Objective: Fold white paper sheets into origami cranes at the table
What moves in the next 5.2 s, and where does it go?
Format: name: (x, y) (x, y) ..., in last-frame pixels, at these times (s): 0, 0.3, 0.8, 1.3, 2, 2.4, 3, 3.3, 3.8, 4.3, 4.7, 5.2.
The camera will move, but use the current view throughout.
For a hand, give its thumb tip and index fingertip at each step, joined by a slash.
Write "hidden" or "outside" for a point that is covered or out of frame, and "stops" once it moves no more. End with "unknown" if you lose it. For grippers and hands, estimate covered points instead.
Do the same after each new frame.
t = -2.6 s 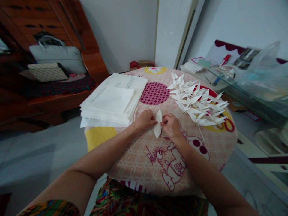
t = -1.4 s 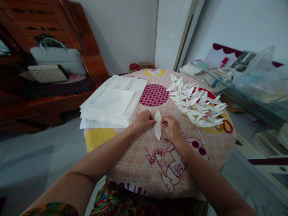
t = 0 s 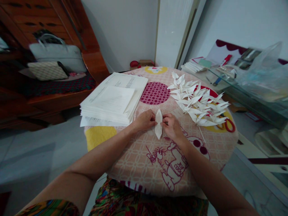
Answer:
partly folded white paper crane: (159, 124) (159, 123) (159, 123) (159, 124) (159, 125) (160, 124) (161, 118) (163, 113) (162, 116) stops
left hand: (156, 123)/(153, 125) (156, 122)/(153, 124) (154, 123)/(153, 122) (155, 123)/(157, 122) (153, 122)/(158, 122) (154, 128)/(158, 122) (159, 123)/(160, 122) (159, 116)/(158, 117) (166, 117)/(157, 120) (163, 117)/(157, 122) (162, 116)/(157, 120) (162, 120)/(162, 116)
right hand: (162, 123)/(161, 126) (162, 123)/(162, 125) (162, 122)/(163, 123) (161, 122)/(163, 123) (167, 122)/(163, 123) (168, 124)/(159, 120) (166, 124)/(159, 121) (165, 118)/(161, 116) (167, 116)/(166, 119) (163, 118)/(163, 121) (163, 119)/(164, 121) (167, 121)/(168, 122)

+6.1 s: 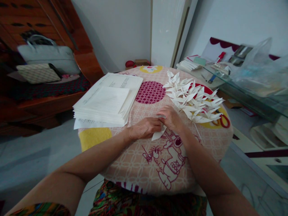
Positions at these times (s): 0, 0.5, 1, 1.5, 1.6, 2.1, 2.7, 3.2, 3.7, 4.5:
partly folded white paper crane: (160, 130) (163, 126) stops
left hand: (159, 130)/(157, 134) (161, 133)/(160, 133) (159, 131)/(161, 133) (159, 129)/(158, 130) (159, 128)/(158, 130) (160, 129)/(158, 129) (160, 128)/(157, 130) (160, 128)/(157, 129) (160, 129)/(157, 129) (159, 130)/(160, 124)
right hand: (160, 117)/(157, 118) (165, 134)/(161, 133) (166, 133)/(164, 136) (167, 131)/(168, 135) (167, 130)/(168, 134) (167, 131)/(170, 136) (167, 130)/(168, 134) (167, 130)/(167, 132) (165, 131)/(168, 132) (168, 131)/(169, 133)

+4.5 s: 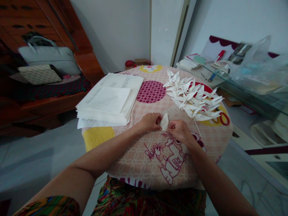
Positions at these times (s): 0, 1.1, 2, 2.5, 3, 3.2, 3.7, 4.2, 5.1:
partly folded white paper crane: (165, 122) (155, 109) (155, 114) (155, 113) (156, 112) (156, 112) (156, 112) (158, 112) (163, 105)
left hand: (160, 128)/(161, 122) (160, 113)/(157, 115) (156, 105)/(151, 114) (157, 105)/(152, 113) (159, 108)/(153, 117) (159, 107)/(153, 116) (159, 107)/(155, 114) (159, 106)/(156, 115) (159, 110)/(160, 107)
right hand: (168, 130)/(169, 131) (155, 116)/(157, 119) (154, 119)/(157, 123) (155, 118)/(158, 123) (156, 117)/(159, 121) (156, 118)/(160, 122) (157, 117)/(161, 124) (158, 117)/(163, 123) (163, 109)/(164, 116)

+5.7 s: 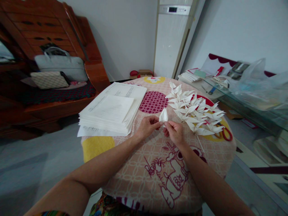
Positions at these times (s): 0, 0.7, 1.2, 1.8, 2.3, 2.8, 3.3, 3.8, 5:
partly folded white paper crane: (164, 117) (162, 118) (164, 118) (162, 118) (162, 118) (162, 119) (163, 122) (164, 126) (165, 127)
left hand: (164, 123)/(160, 124) (162, 121)/(159, 122) (163, 121)/(161, 126) (163, 120)/(159, 123) (163, 122)/(160, 123) (164, 124)/(160, 127) (165, 127)/(160, 128) (166, 130)/(160, 130) (168, 131)/(161, 131)
right hand: (164, 122)/(165, 130) (163, 124)/(163, 130) (163, 125)/(164, 129) (163, 124)/(165, 123) (163, 126)/(165, 128) (162, 127)/(165, 130) (164, 127)/(164, 126) (169, 125)/(166, 127) (171, 123)/(169, 130)

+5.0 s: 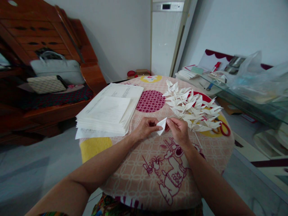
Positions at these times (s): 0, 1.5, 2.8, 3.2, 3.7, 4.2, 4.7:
partly folded white paper crane: (162, 125) (162, 126) (162, 130) (158, 123) (158, 123) stops
left hand: (164, 129)/(158, 129) (165, 129)/(158, 129) (165, 133)/(159, 133) (162, 123)/(157, 126) (162, 123)/(158, 126) (161, 121)/(156, 124) (160, 118)/(157, 124)
right hand: (167, 121)/(166, 128) (162, 126)/(164, 127) (166, 121)/(166, 128) (163, 120)/(163, 128) (160, 124)/(161, 131) (156, 127)/(159, 133) (157, 126)/(159, 131)

